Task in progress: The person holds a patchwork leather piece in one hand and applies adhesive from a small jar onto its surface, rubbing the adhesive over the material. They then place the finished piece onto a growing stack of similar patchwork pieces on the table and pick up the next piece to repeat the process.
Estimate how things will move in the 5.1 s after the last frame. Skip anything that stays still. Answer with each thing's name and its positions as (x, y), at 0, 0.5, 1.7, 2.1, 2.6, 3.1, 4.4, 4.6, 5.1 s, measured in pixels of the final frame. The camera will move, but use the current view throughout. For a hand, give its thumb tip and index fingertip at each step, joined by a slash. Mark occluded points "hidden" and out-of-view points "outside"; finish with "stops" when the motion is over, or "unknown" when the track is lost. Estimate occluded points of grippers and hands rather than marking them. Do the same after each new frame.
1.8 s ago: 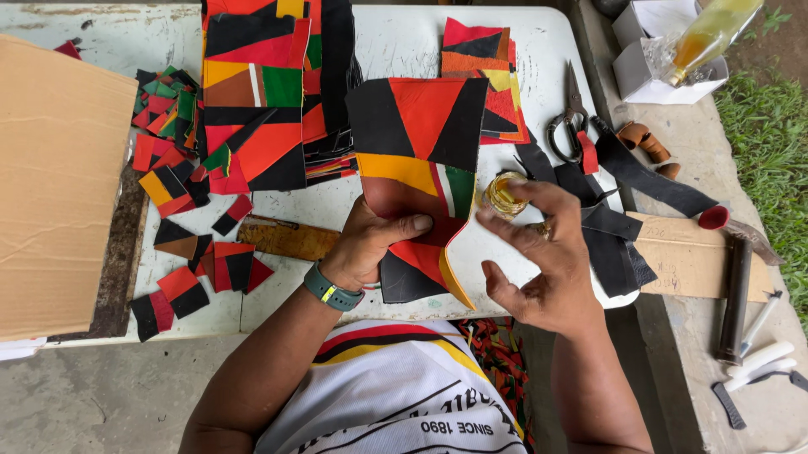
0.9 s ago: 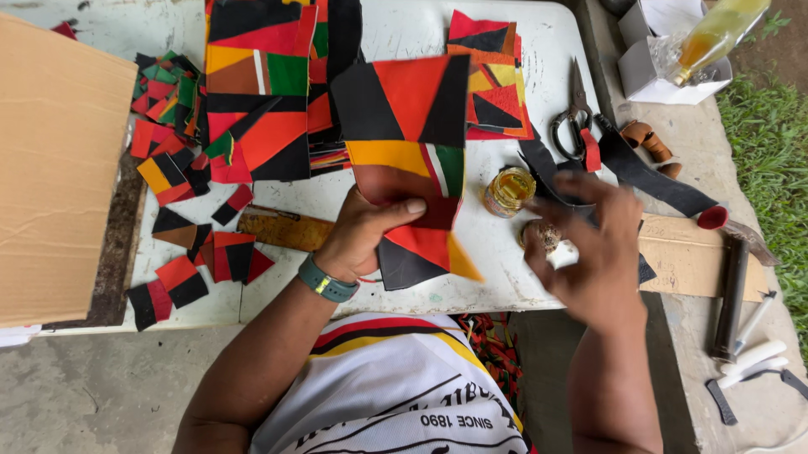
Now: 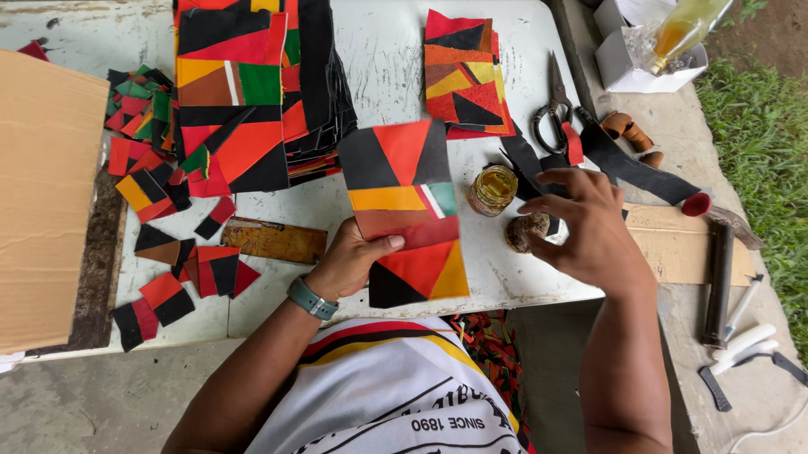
patchwork leather piece with red triangles and yellow corner: (404, 214) (402, 199) (368, 188) (372, 182) (391, 185) (383, 190) (368, 162) (378, 158) (388, 151)
left hand: (398, 238)/(404, 216) (403, 232)/(411, 204) (369, 219)/(373, 188) (375, 216)/(378, 183) (395, 209)/(401, 191) (388, 207)/(394, 180) (372, 197)/(374, 167) (384, 194)/(388, 166) (394, 185)/(400, 156)
right hand: (527, 242)/(522, 207) (501, 274)/(482, 208) (505, 227)/(504, 187) (503, 226)/(501, 192) (492, 279)/(475, 222) (489, 294)/(472, 248) (508, 223)/(506, 193) (505, 207)/(502, 184) (467, 318)/(449, 276)

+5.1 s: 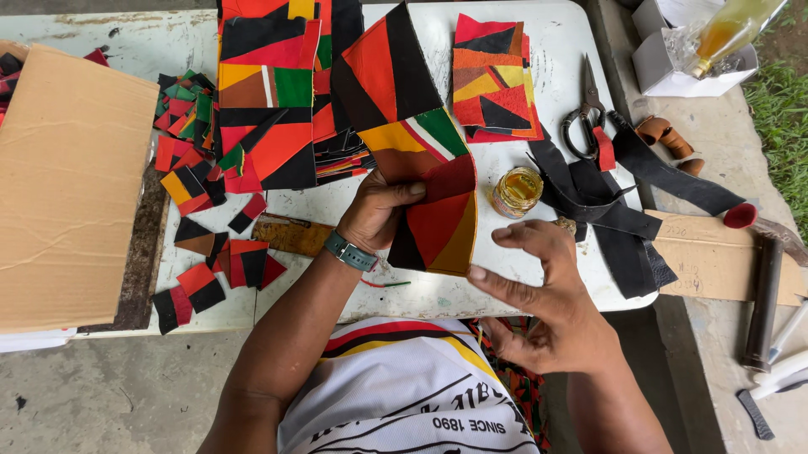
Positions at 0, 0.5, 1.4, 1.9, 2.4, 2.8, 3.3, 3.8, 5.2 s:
patchwork leather piece with red triangles and yellow corner: (414, 154) (405, 151) (427, 206) (449, 232) (483, 114) (499, 60) (494, 69) (492, 70) (481, 71)
left hand: (419, 187)/(426, 159) (413, 186)/(415, 157) (419, 240)/(438, 213) (415, 176)/(423, 124) unknown
right hand: (487, 322)/(471, 278) (474, 323)/(451, 296) (511, 235)/(547, 130) (478, 260)/(559, 146) (620, 265)/(766, 206) (603, 284)/(703, 236) (603, 283)/(697, 235) (604, 285)/(695, 237) (515, 225)/(521, 188)

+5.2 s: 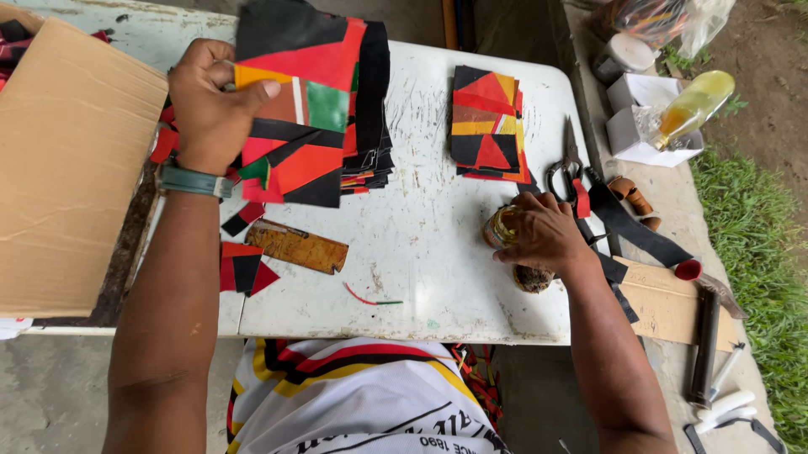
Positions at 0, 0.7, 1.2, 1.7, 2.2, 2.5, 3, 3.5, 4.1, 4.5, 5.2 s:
patchwork leather piece with green patch and white stripe: (293, 103) (396, 263) (392, 277) (394, 281) (390, 273) (394, 271) (395, 270) (399, 266) (403, 262) (405, 260) (408, 219)
left hand: (275, 81)/(244, 67) (393, 234)/(400, 211) (404, 238)/(420, 216) (402, 242)/(419, 222) (404, 240)/(419, 218) (407, 242)/(422, 220) (407, 241)/(421, 220) (411, 237)/(423, 216) (409, 234)/(421, 211) (409, 229)/(420, 206) (405, 264)/(409, 243)
right hand: (500, 260)/(507, 227) (523, 278)/(524, 241) (516, 290)/(518, 239) (502, 276)/(511, 224) (490, 313)/(485, 258) (477, 287)/(484, 238) (480, 285)/(480, 238) (472, 298)/(475, 250) (473, 326)/(477, 272) (463, 318)/(469, 271) (518, 267)/(539, 218)

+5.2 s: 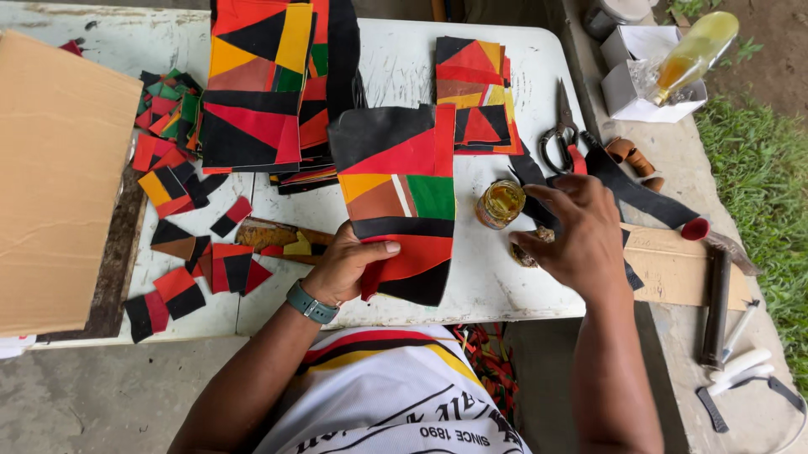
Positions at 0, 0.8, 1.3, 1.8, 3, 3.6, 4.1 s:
patchwork leather piece with green patch and white stripe: (398, 202) (422, 194) (434, 202) (426, 198) (409, 184) (405, 183) (416, 186)
left hand: (397, 248)/(399, 227) (412, 233)/(426, 218) (422, 246)/(438, 226) (416, 240)/(433, 222) (406, 228)/(421, 213) (402, 227)/(414, 211) (412, 231)/(431, 214)
right hand: (513, 241)/(530, 188) (521, 269)/(519, 231) (505, 256)/(499, 216) (495, 268)/(488, 232) (470, 277)/(464, 238) (509, 227)/(508, 200) (490, 265)/(477, 219)

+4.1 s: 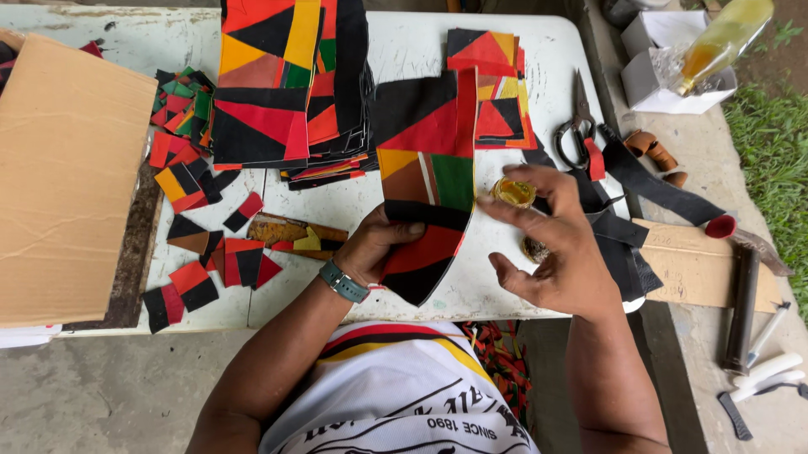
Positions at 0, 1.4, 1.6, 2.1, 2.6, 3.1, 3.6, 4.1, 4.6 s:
patchwork leather piece with green patch and white stripe: (424, 182) (408, 175) (423, 180) (413, 168) (401, 165) (384, 159) (391, 141) (401, 148) (411, 154)
left hand: (420, 227)/(439, 209) (412, 230)/(416, 192) (422, 230)/(426, 190) (432, 219)/(432, 195) (427, 216)/(427, 189) (412, 201)/(408, 171) (417, 203)/(418, 168) (420, 213)/(430, 181) (422, 223)/(437, 190)
right hand: (497, 262)/(484, 215) (518, 232)/(516, 192) (508, 233)/(513, 201) (552, 285)/(547, 235) (529, 289)/(510, 244) (520, 287)/(506, 244) (509, 310)/(497, 277) (501, 270)/(483, 239) (497, 275)/(477, 250)

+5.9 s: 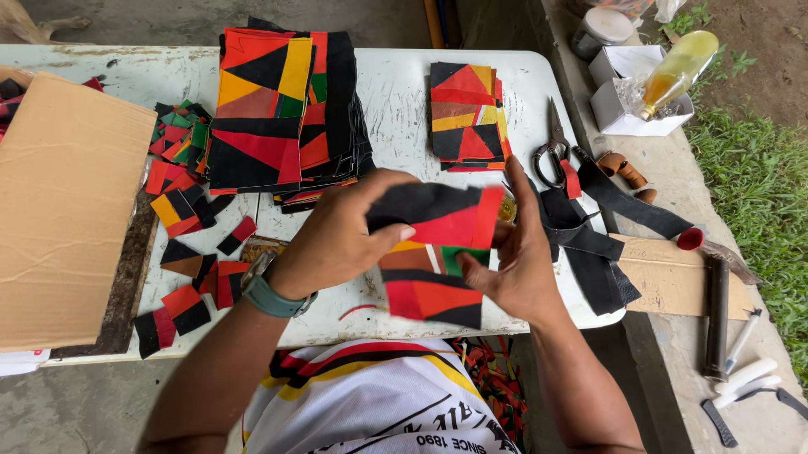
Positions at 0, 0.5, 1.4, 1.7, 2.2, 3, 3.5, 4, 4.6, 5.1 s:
patchwork leather piece with green patch and white stripe: (433, 255) (477, 6) (458, 116) stops
patchwork leather piece with black triangle and yellow strip: (260, 108) (260, 108) (260, 108) (260, 108) (257, 106) (250, 106) (388, 252) (400, 239) (412, 244) (399, 242)
left hand: (407, 229)/(409, 184) outside (437, 191)/(447, 164) (394, 241)/(392, 233) (367, 241)/(377, 236) (350, 236)/(370, 231) (375, 248)/(380, 225) (388, 245)/(394, 228) (403, 234)/(409, 216) (399, 252)/(408, 224)
right hand: (463, 261)/(521, 161) (610, 265)/(730, 230) (518, 264)/(610, 213) (348, 220)/(375, 140) (291, 197)/(252, 106) (287, 159)/(246, 92) (495, 251)/(508, 199) (485, 249)/(492, 217) (519, 264)/(519, 231) (513, 261)/(510, 216)

